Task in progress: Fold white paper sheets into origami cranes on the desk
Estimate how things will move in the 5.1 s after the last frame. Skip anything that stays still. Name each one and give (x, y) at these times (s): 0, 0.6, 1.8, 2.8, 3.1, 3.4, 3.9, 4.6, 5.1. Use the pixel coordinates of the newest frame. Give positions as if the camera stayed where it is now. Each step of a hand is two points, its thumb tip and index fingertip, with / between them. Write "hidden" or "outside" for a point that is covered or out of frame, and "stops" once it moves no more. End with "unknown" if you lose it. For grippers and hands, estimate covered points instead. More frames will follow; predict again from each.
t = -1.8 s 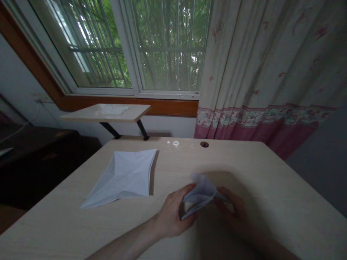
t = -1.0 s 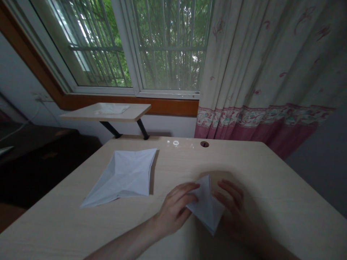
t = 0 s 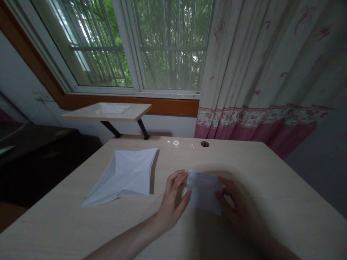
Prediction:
left hand: (187, 191)/(188, 176) (191, 198)/(200, 198) (197, 201)/(199, 185) (195, 211)/(202, 196) (188, 204)/(199, 191) (183, 198)/(197, 187) (178, 197)/(195, 186) (185, 197)/(197, 188) (186, 197)/(197, 189)
right hand: (220, 194)/(216, 180) (216, 188)/(215, 177) (211, 198)/(202, 188) (218, 196)/(204, 185) (214, 197)/(203, 183) (211, 197)/(204, 186) (211, 198)/(202, 186) (208, 202)/(202, 187) (210, 200)/(201, 193)

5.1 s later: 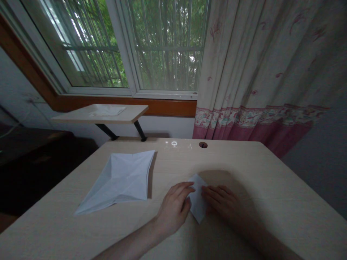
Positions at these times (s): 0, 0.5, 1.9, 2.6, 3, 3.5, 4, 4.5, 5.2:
left hand: (185, 200)/(196, 192) (184, 199)/(195, 191) (185, 209)/(196, 194) (191, 198)/(194, 198) (192, 195)/(194, 192) (196, 208)/(192, 182) (198, 210)/(197, 192) (199, 210)/(195, 193) (195, 209)/(193, 184)
right hand: (209, 202)/(200, 196) (209, 203)/(200, 202) (209, 204)/(201, 199) (210, 201)/(202, 197) (213, 197)/(204, 193) (214, 197)/(205, 191) (216, 198)/(209, 195) (215, 198)/(207, 196) (214, 192)/(207, 182)

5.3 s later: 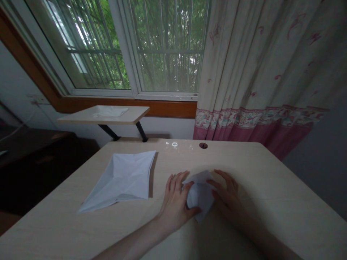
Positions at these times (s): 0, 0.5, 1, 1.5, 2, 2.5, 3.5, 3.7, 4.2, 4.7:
left hand: (195, 208)/(194, 184) (195, 210)/(193, 187) (195, 209)/(191, 186) (194, 207)/(192, 181) (194, 208)/(193, 178) (193, 208)/(194, 180) (186, 187)/(191, 183) (186, 190)/(191, 184) (187, 191)/(191, 186) (190, 192)/(191, 192)
right hand: (216, 190)/(208, 182) (218, 191)/(209, 185) (216, 191)/(209, 185) (216, 193)/(208, 187) (217, 189)/(214, 187) (212, 193)/(205, 185) (210, 196)/(201, 184) (209, 196)/(200, 184) (208, 198)/(199, 187) (209, 199)/(200, 189)

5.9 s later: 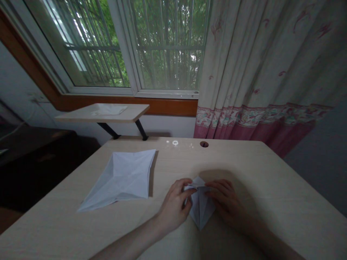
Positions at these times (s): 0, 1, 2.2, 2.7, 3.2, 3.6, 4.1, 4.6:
small folded white origami paper: (200, 202) (200, 204) (200, 202) (199, 202) (200, 203) (199, 203) (199, 205) (201, 213)
left hand: (187, 199)/(199, 193) (192, 197)/(198, 189) (201, 217)/(200, 190) (203, 225)/(200, 190) (192, 201)/(200, 191) (188, 203)/(200, 190) (188, 207)/(200, 190) (196, 210)/(199, 187)
right hand: (215, 198)/(204, 195) (211, 198)/(202, 193) (209, 202)/(200, 193) (209, 200)/(200, 195) (206, 202)/(199, 195) (209, 207)/(199, 194) (206, 210)/(201, 197) (214, 199)/(202, 192)

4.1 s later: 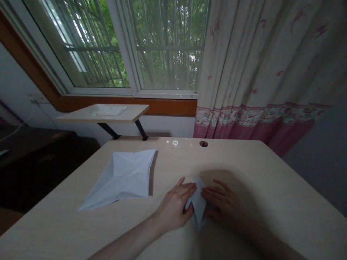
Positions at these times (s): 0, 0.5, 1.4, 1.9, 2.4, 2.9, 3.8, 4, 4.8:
small folded white origami paper: (198, 204) (201, 212) (199, 202) (197, 200) (193, 197) (193, 197) (195, 203) stops
left hand: (188, 206)/(199, 189) (196, 209)/(199, 186) (193, 200)/(194, 187) (189, 193)/(192, 195) (186, 195)/(195, 195) (196, 201)/(198, 201) (193, 201)/(195, 205) (194, 202)/(195, 204) (195, 200)/(197, 201)
right hand: (205, 208)/(200, 196) (214, 198)/(201, 191) (216, 191)/(205, 179) (208, 200)/(198, 190) (205, 204)/(198, 195) (206, 200)/(199, 195) (207, 200)/(204, 203) stops

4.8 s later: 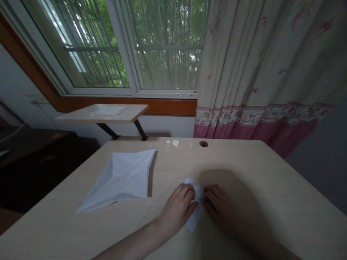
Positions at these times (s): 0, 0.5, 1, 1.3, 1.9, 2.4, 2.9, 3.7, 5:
small folded white origami paper: (194, 204) (194, 204) (194, 204) (193, 204) (195, 205) (194, 202) (193, 193) (199, 204) (198, 196)
left hand: (195, 202)/(196, 202) (195, 203)/(195, 203) (194, 208)/(194, 203) (194, 208)/(194, 203) (197, 210)/(199, 202) (196, 207)/(200, 204) (195, 206)/(199, 203) (199, 228)/(197, 204) (191, 200)/(199, 200)
right hand: (206, 199)/(203, 202) (208, 199)/(205, 200) (210, 199)/(206, 201) (210, 199)/(206, 201) (210, 198)/(205, 201) (213, 204)/(198, 194) (208, 206)/(199, 197) (211, 208)/(201, 208) (211, 209)/(202, 204)

